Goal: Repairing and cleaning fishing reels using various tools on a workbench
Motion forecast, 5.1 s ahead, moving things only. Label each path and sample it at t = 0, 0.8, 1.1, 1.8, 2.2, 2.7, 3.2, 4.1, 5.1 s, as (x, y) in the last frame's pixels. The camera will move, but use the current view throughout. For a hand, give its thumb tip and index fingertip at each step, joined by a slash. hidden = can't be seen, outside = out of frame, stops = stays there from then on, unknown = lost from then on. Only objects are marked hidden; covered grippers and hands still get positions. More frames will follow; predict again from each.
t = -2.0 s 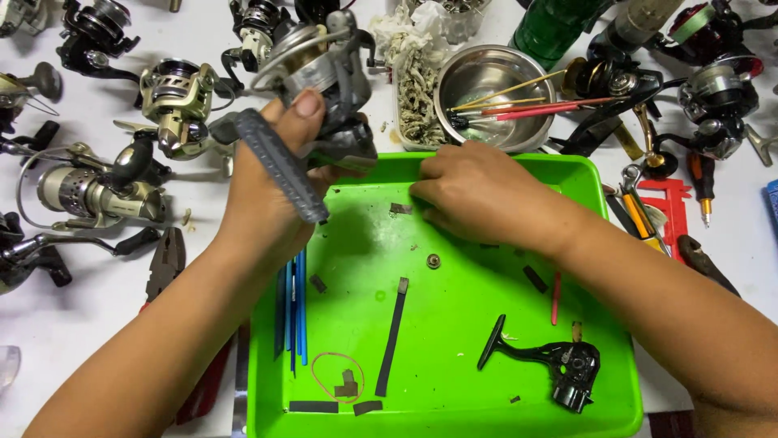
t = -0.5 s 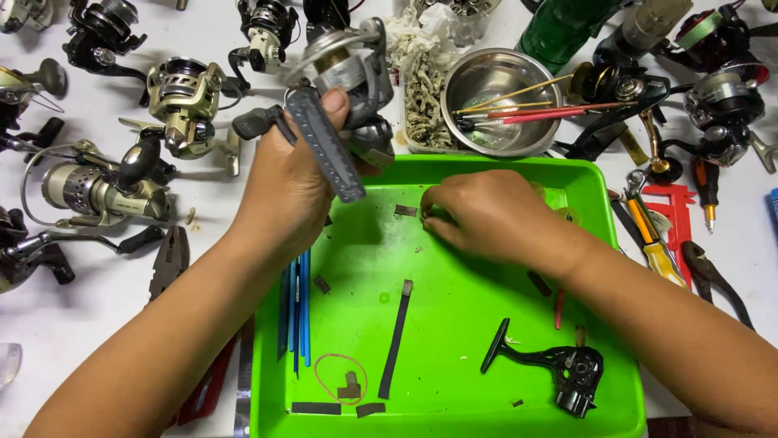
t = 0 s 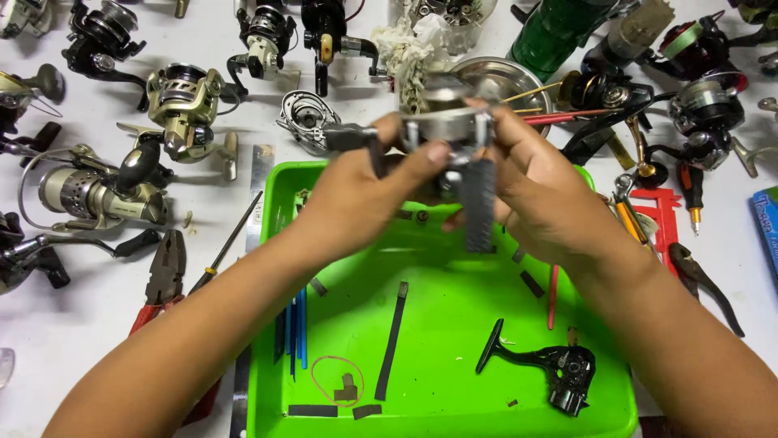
silver spinning reel: (447, 140) (513, 148) (517, 142) (499, 156) (450, 215) (307, 377) (311, 363) (332, 325) (332, 325)
reel crank handle: (362, 144) (374, 151) (358, 155) (383, 198) (388, 218) stops
small round metal bearing: (422, 218) (422, 218) (422, 218) (422, 218) (422, 218) (422, 218) (422, 218) (423, 211) (501, 63)
left hand: (441, 151)/(438, 141) (393, 160)/(409, 152) (368, 157)/(378, 145) (392, 211)/(374, 183) (371, 201)/(358, 157) (328, 167)/(319, 136) (384, 179)/(390, 169) (455, 37)/(476, 17) (496, 78)/(505, 45)
right hand: (481, 164)/(455, 116) (499, 147)/(489, 116) (506, 139)/(495, 111) (487, 160)/(484, 124) (433, 244)/(434, 182) (305, 417)/(312, 372) (312, 396)/(336, 343) (435, 209)/(441, 202) (518, 64)/(519, 49)

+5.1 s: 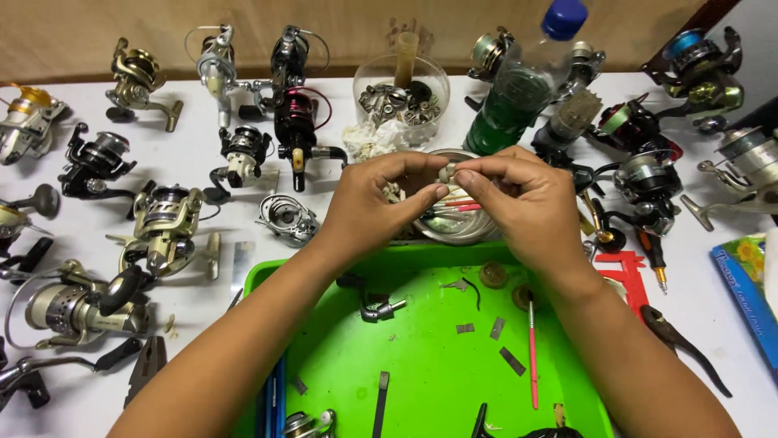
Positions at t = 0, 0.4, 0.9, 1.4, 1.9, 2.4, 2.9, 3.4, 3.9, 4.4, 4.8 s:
small round metal bearing: (446, 174) (457, 147) (432, 153) (426, 152) (431, 165) (423, 172) (407, 156) (402, 149) (399, 143) (404, 144) (419, 147)
wooden skewer: (462, 188) (462, 188) (462, 188) (462, 188) (462, 188) (462, 188) (462, 188) (446, 188) (465, 153) (447, 168) (526, 96)
left hand: (442, 190)/(446, 164) (454, 161)/(460, 132) (432, 163)/(436, 149) (423, 159)/(429, 147) (434, 176)/(433, 163) (423, 179)/(423, 171) (407, 164)/(405, 156) (403, 158)/(400, 150) (400, 150)/(395, 144) (406, 152)/(402, 144) (420, 159)/(418, 142)
right hand: (461, 175)/(460, 163) (504, 153)/(498, 135) (504, 168)/(492, 147) (481, 162)/(478, 153) (480, 170)/(478, 156) (542, 298)/(525, 281) (487, 172)/(481, 170) (478, 189)/(475, 188) (459, 165)/(458, 160) (446, 181)/(440, 175) (514, 102)/(511, 99)

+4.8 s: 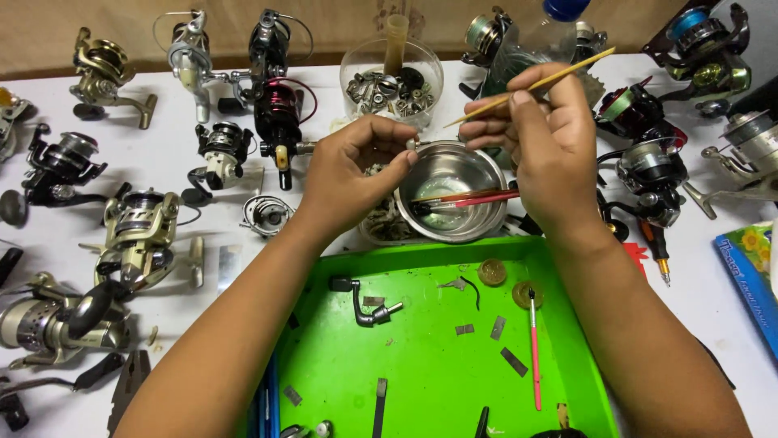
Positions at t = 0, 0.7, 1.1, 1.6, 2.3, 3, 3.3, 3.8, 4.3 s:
small round metal bearing: (412, 144) (417, 142) (414, 141) (408, 138) (419, 148) (431, 145) (442, 141) (443, 142) (431, 151)
wooden skewer: (530, 88) (534, 74) (562, 82) (551, 81) (534, 80) (542, 94) (539, 99) (539, 102) (535, 110)
left hand: (413, 158)/(411, 138) (413, 152)/(422, 128) (415, 153)/(419, 130) (410, 145)/(413, 127) (420, 160)/(421, 140) (423, 157)/(430, 129) (427, 160)/(435, 134) stops
right hand: (516, 94)/(512, 91) (499, 98)/(503, 86) (535, 99)/(539, 86) unknown

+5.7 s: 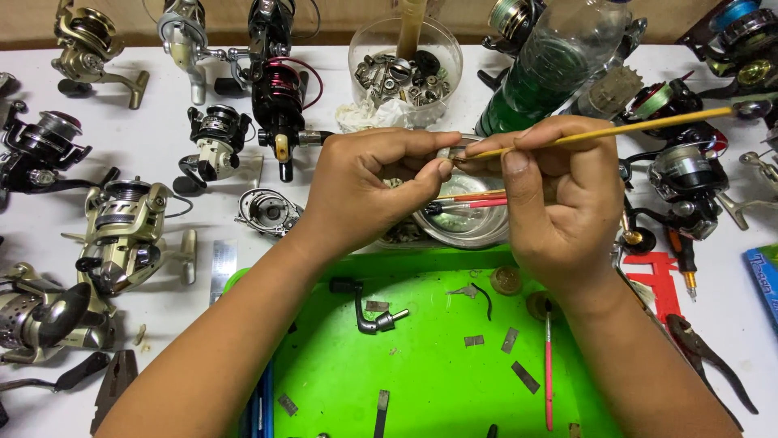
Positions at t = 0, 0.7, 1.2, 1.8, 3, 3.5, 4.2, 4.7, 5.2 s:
small round metal bearing: (447, 153) (450, 156) (451, 157) (451, 156) (419, 133) stops
wooden skewer: (598, 133) (592, 129) (596, 127) (589, 135) (436, 277) (432, 359) stops
orange-red paintbrush: (477, 196) (477, 196) (477, 196) (477, 196) (477, 196) (477, 196) (458, 204) (457, 202) (488, 208)
left hand: (447, 166)/(454, 143) (448, 168)/(454, 147) (451, 172)/(457, 145) (449, 169)/(456, 151) (421, 144)/(424, 117) (425, 152)/(426, 123) (420, 146)/(419, 122) stops
right hand: (514, 155)/(529, 143) (514, 155)/(524, 144) (517, 151)/(529, 141) (511, 156)/(520, 147) (471, 313)/(461, 299) (506, 216)/(503, 211) (471, 198)/(478, 192) (479, 198)/(494, 195) (480, 209)/(473, 214)

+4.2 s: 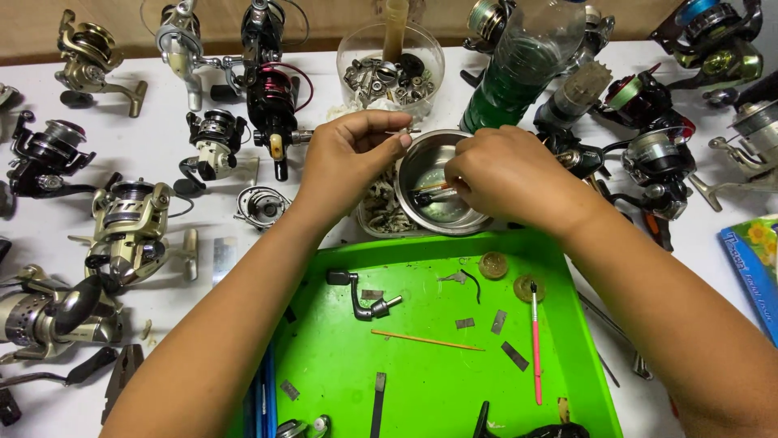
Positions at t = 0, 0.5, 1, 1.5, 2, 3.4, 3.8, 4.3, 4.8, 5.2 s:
small round metal bearing: (405, 130) (403, 131) (404, 131) (403, 128) (407, 128) (423, 152) stops
orange-red paintbrush: (444, 189) (443, 188) (469, 187) (485, 208) (484, 150) (520, 149) (521, 151) stops
left hand: (409, 139)/(407, 117) (407, 139)/(404, 114) (409, 143)/(406, 115) (406, 137)/(405, 114) (403, 134)/(409, 111) (418, 158)/(428, 140) (422, 162)/(431, 146) stops
right hand: (459, 188)/(466, 183) (467, 188)/(481, 185) (467, 196)/(461, 202) (479, 188)/(450, 191) (452, 165)/(442, 157) (486, 150)/(492, 147) stops

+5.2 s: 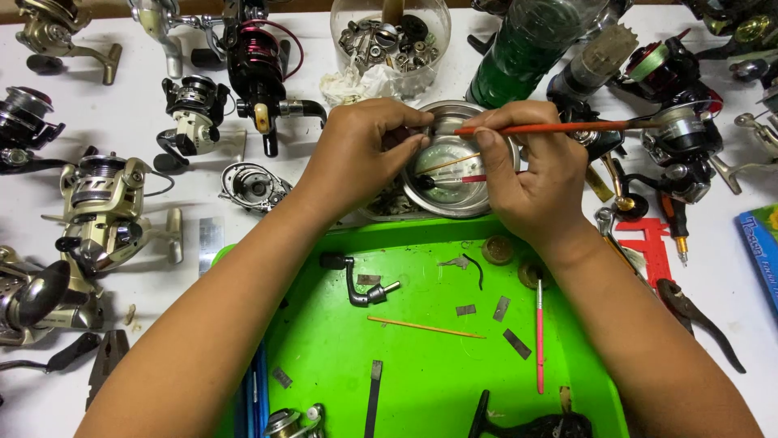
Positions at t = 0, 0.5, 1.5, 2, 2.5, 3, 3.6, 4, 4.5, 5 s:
small round metal bearing: (428, 130) (426, 130) (427, 116) (425, 117) (428, 122) (428, 142) (427, 147) stops
orange-red paintbrush: (550, 128) (547, 126) (565, 131) (566, 131) (560, 126) (560, 114) (556, 131) (538, 138) (535, 145) (540, 147)
left hand: (423, 139)/(433, 121) (422, 138)/(434, 122) (418, 124)/(428, 110) (418, 120)/(430, 110) (422, 125)/(434, 111) (425, 153)/(435, 128) (426, 154)/(434, 138) (426, 158)/(429, 145) (426, 159)/(429, 148) (426, 156)/(430, 141)
right hand: (492, 124)/(496, 126) (485, 129)/(490, 128) (504, 124)/(510, 121) (496, 130)/(502, 127) (497, 124)/(501, 123) (503, 119)/(504, 118) (497, 131)/(495, 129) (486, 142)/(483, 142) (480, 146)/(476, 148) (480, 147)/(478, 146)

